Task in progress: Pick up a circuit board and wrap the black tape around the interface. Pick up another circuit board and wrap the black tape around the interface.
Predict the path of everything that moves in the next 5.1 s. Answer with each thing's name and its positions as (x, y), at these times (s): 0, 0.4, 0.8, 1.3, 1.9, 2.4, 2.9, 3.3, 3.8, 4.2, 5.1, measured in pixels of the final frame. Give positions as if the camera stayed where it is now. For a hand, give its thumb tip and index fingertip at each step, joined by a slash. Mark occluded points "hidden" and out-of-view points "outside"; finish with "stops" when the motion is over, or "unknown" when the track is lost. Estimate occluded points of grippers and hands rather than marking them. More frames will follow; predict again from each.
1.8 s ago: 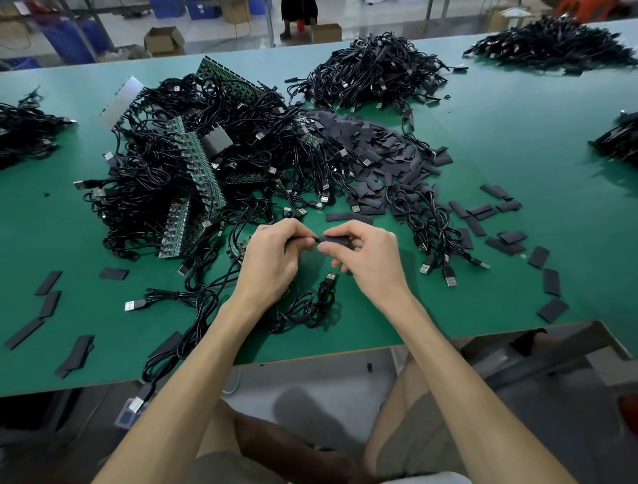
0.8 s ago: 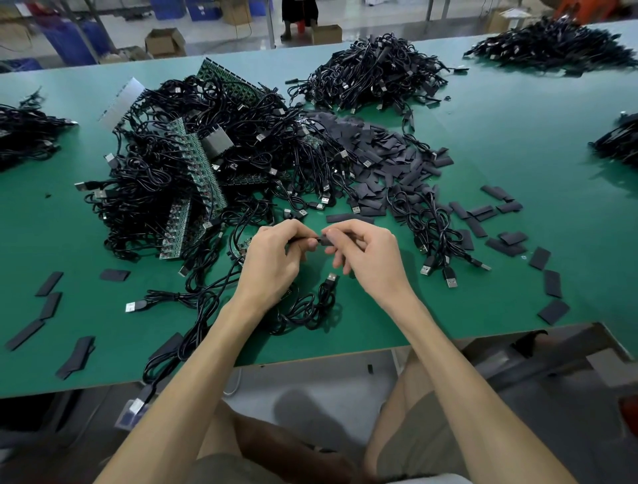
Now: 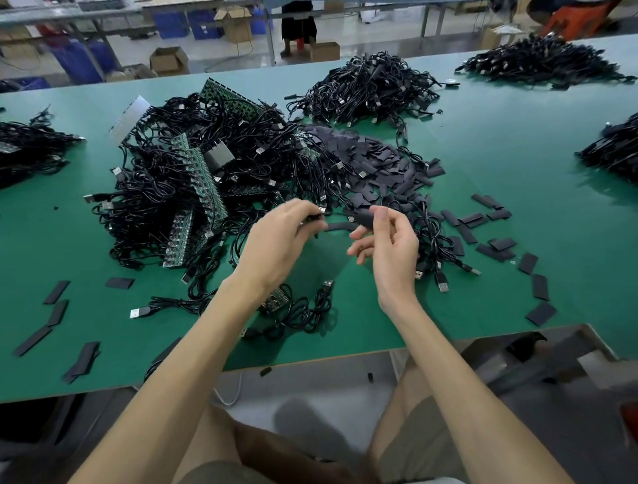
black USB cable with small circuit board: (317, 218) (364, 190) (415, 226) hidden hidden hidden hidden hidden hidden hidden hidden
green circuit board strip with attached cables: (273, 297) (273, 297) (273, 297) (273, 297) (269, 290) (327, 264) (337, 265) (336, 269) (333, 275) (334, 278) (346, 258)
left hand: (322, 222)/(319, 218) (364, 153)/(367, 178) (424, 196)/(412, 202) (267, 221)/(258, 217) (266, 251)/(249, 259) (323, 229)/(314, 224) (329, 222)/(325, 225) (327, 224)/(322, 227) (322, 227)/(322, 229) (322, 225)/(321, 227) (303, 213)/(301, 218)
right hand: (381, 208)/(367, 215) (347, 226)/(342, 232) unknown

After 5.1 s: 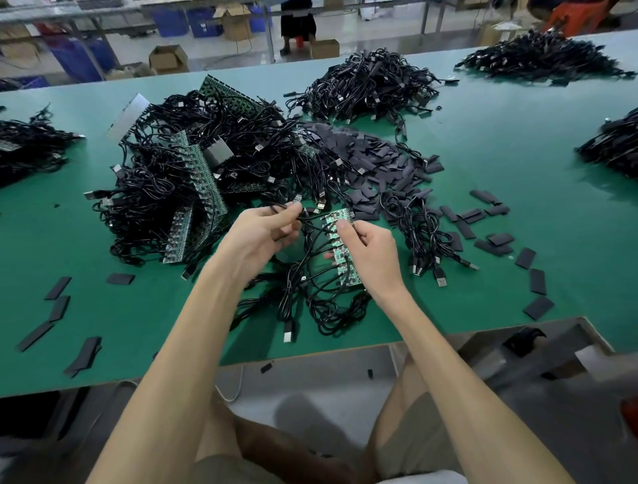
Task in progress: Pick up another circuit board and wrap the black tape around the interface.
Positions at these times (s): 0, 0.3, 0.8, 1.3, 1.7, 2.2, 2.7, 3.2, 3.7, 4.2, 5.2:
green circuit board strip with attached cables: (343, 250) (343, 248) (346, 245) (349, 245) (359, 245) (366, 243) (356, 248) (352, 251) (351, 251) (350, 253) (341, 261)
black USB cable with small circuit board: (299, 212) (295, 215) (294, 222) (297, 233) (296, 240) (277, 229) (282, 231) (267, 223) (274, 230) (275, 228) (313, 209)
left hand: (302, 209)/(300, 214) (294, 221)/(297, 225) (283, 227)/(291, 231) (296, 240)/(298, 242) (288, 243)/(288, 243) (255, 225)/(255, 229) (263, 216)/(266, 220) (212, 165)/(220, 175) (244, 180)/(255, 202) (278, 232)/(280, 227) (315, 213)/(315, 215)
right hand: (338, 221)/(361, 250) (343, 217)/(362, 251) (348, 214)/(364, 248) (350, 214)/(364, 247) (360, 207)/(364, 243) (375, 205)/(361, 232) (355, 212)/(368, 247) (348, 216)/(368, 246) (346, 216)/(360, 247) (343, 219)/(361, 249) (329, 225)/(348, 247)

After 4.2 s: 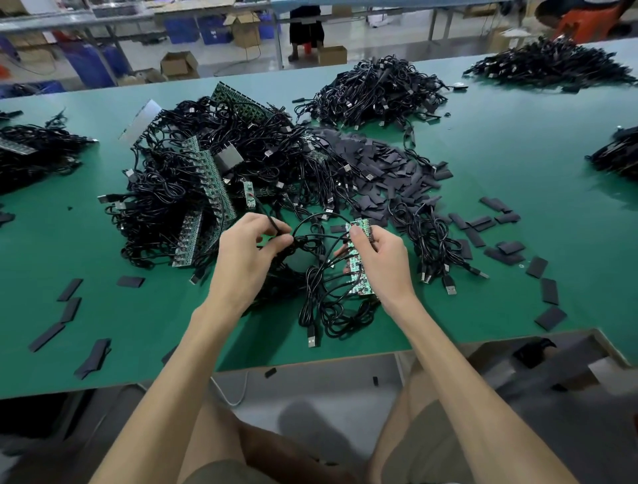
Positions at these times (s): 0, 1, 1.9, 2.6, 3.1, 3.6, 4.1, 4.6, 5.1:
green circuit board strip with attached cables: (359, 259) (350, 267) (348, 276) (348, 276) (348, 276) (348, 276) (354, 283) (294, 275) (299, 279)
black USB cable with small circuit board: (284, 234) (323, 215) (338, 230) (320, 240) (309, 239) (299, 226) (364, 240) (372, 260) (366, 262)
left hand: (287, 237)/(289, 233) (325, 219)/(325, 221) (325, 237)/(330, 239) (306, 264)/(298, 254) (298, 251)/(291, 258) (292, 199)/(311, 205) (366, 264)/(362, 250) (304, 281)/(305, 255) (325, 240)/(336, 229)
right hand: (352, 225)/(370, 256) (338, 231)/(357, 253) (324, 247)/(337, 236) (334, 244)/(339, 238) (340, 240)/(344, 231) (326, 242)/(337, 225) (370, 220)/(354, 222) (381, 221)/(365, 229) (369, 221)/(353, 223)

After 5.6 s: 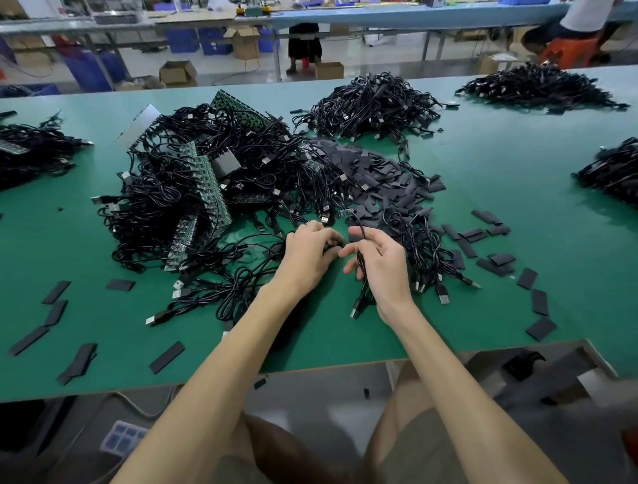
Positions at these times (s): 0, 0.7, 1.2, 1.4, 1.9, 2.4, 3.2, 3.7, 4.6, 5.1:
black USB cable with small circuit board: (364, 276) (365, 276) (365, 280) (369, 285) (369, 289) stops
flat black tape sleeve: (334, 244) (312, 225) (311, 230) (318, 227) (315, 229) (317, 231) (315, 235) (318, 229) (323, 236) (327, 240)
left hand: (337, 245)/(339, 239) (307, 218)/(321, 220) (317, 219)/(320, 227) (331, 229)/(324, 238) (329, 233)/(330, 234) (324, 229)/(327, 229) (333, 235)/(329, 245) (321, 233)/(327, 224) (326, 238)/(339, 229) (328, 243)/(341, 236)
right hand: (360, 248)/(350, 233) (358, 250)/(340, 245) (341, 247)/(331, 240) (335, 238)/(335, 245) (341, 240)/(335, 248) (345, 239)/(337, 244) (336, 244)/(337, 242) (353, 238)/(357, 249) (349, 236)/(348, 229) (347, 242)/(352, 236)

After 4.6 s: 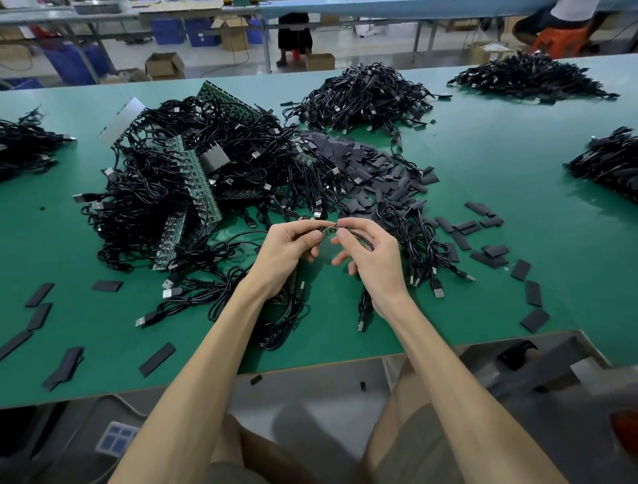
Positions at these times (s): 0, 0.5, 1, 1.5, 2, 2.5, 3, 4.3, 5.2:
flat black tape sleeve: (316, 232) (320, 235) (324, 235) (319, 232) (319, 238) (323, 240) stops
left hand: (319, 233)/(332, 224) (321, 238)/(334, 231) (325, 240)/(334, 232) (318, 235)/(326, 226) (321, 242)/(330, 234) (326, 244)/(336, 236) (327, 245)/(330, 237) stops
right hand: (342, 231)/(341, 223) (341, 236)/(345, 231) (347, 233)/(350, 221) (339, 236)/(344, 233) (340, 238)/(346, 235) (335, 242)/(338, 238) (341, 242)/(337, 241) (340, 239)/(339, 235) (337, 238)/(335, 250)

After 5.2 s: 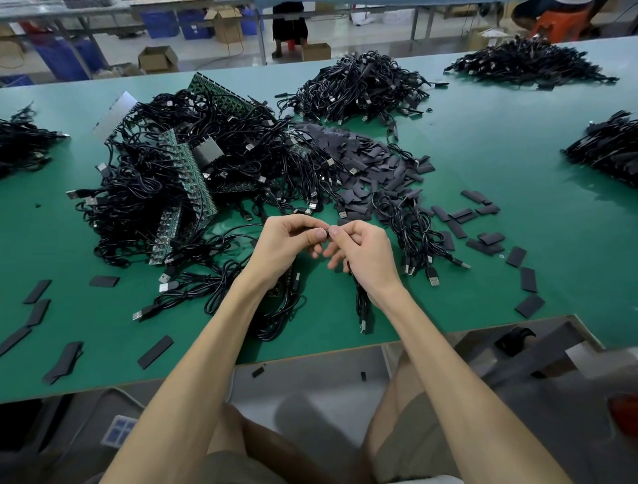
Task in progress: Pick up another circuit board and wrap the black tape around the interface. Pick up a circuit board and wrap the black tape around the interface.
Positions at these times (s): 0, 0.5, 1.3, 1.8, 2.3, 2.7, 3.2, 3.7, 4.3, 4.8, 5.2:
green circuit board strip with attached cables: (284, 278) (284, 278) (284, 278) (284, 278) (284, 278) (284, 278) (284, 278) (277, 275) (290, 260) (303, 269) (304, 271)
black USB cable with small circuit board: (361, 287) (360, 286) (361, 287) (355, 282) (358, 275) (359, 254) (403, 227) hidden hidden hidden hidden
flat black tape sleeve: (322, 233) (322, 229) (322, 227) (312, 213) hidden hidden hidden hidden hidden hidden hidden
left hand: (322, 233)/(328, 230) (316, 225)/(317, 223) (315, 224)/(321, 224) (299, 208)/(304, 209) (350, 259)/(334, 270) (358, 267)/(347, 280) (405, 203)/(398, 218) (286, 252)/(284, 236) (291, 231)/(286, 217) (317, 225)/(316, 226) (320, 233)/(314, 227)
right hand: (333, 229)/(331, 241) (336, 227)/(334, 239) (336, 228)/(335, 241) (332, 225)/(325, 240) (362, 220)/(348, 228) (370, 206)/(346, 225) (354, 238)/(351, 237) (334, 227)/(330, 236) (303, 241)/(307, 241) (309, 248)/(323, 264) (307, 249)/(326, 265)

